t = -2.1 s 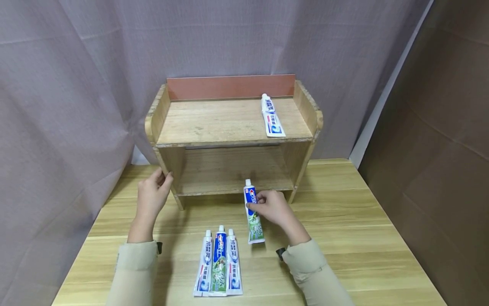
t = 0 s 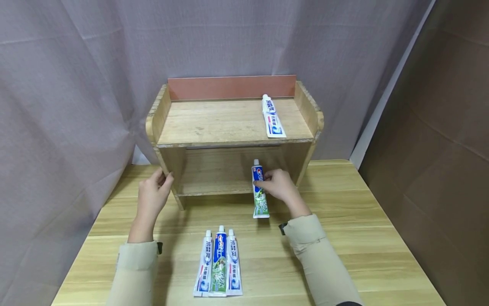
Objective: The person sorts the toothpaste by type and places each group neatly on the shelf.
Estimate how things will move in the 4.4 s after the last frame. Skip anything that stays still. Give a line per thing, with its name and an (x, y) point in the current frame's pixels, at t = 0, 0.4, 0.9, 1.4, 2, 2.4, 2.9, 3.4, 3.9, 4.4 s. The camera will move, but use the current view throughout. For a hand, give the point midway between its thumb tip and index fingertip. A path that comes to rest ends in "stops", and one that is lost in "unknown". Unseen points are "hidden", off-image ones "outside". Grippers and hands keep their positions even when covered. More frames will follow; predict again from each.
blue and green toothpaste tube: (259, 190) (259, 187) (259, 181) (261, 170) stops
right hand: (267, 183) (266, 180) (267, 174) (270, 161) (268, 159) (268, 159) (270, 159) (270, 160) (271, 161) (274, 164)

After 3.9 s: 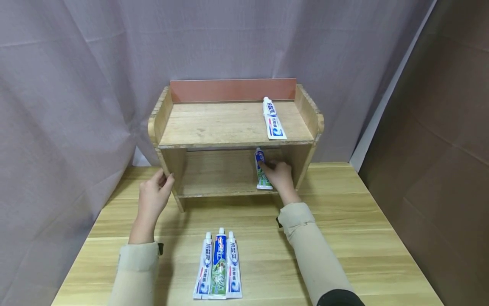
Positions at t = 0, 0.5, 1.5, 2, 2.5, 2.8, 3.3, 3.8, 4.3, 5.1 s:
right hand: (271, 163) (274, 165) (278, 182) (276, 203) (262, 218) (259, 220) (257, 221) (253, 223) (249, 225) (243, 237)

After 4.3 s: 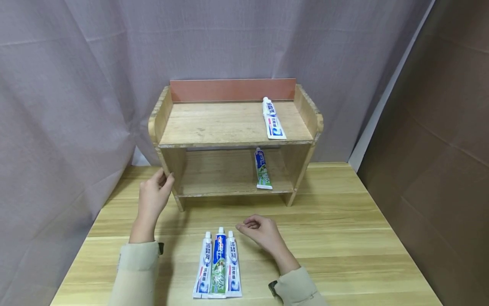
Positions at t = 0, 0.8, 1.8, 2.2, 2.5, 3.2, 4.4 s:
right hand: (249, 225) (242, 237) (242, 251) (242, 256) (242, 256) (243, 260) (242, 261)

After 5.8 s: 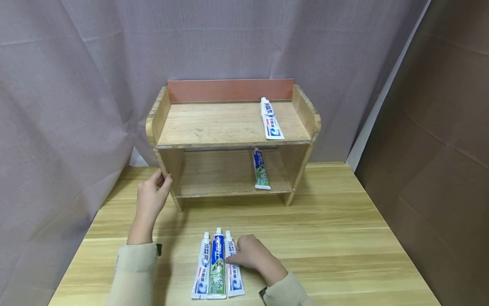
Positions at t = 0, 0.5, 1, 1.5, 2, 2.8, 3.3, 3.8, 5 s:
white toothpaste tube: (233, 265) (233, 265) (234, 265) (236, 262) (235, 260) (236, 255) (236, 254) (236, 253) (235, 245)
right hand: (241, 260) (241, 260) (241, 260) (244, 255) (242, 252) (242, 249) (242, 248) (241, 248) (241, 239)

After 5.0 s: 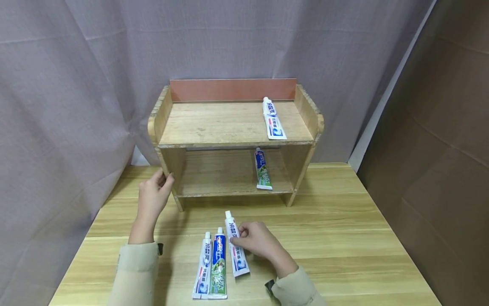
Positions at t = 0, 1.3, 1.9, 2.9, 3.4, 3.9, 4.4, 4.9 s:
white toothpaste tube: (236, 245) (235, 229) (235, 218) (234, 205) (234, 200) (233, 192) (231, 187) (230, 177)
right hand: (243, 239) (242, 225) (242, 213) (241, 201) (242, 196) (241, 188) (239, 184) (237, 173)

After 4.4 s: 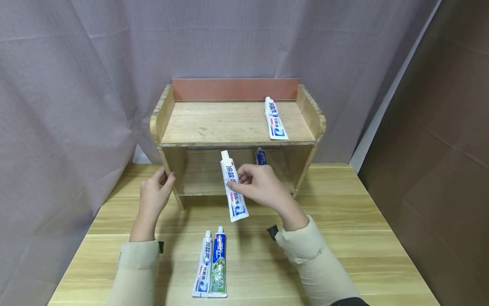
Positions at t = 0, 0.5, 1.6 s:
white toothpaste tube: (232, 187) (231, 177) (228, 125)
right hand: (240, 183) (238, 172) (236, 123)

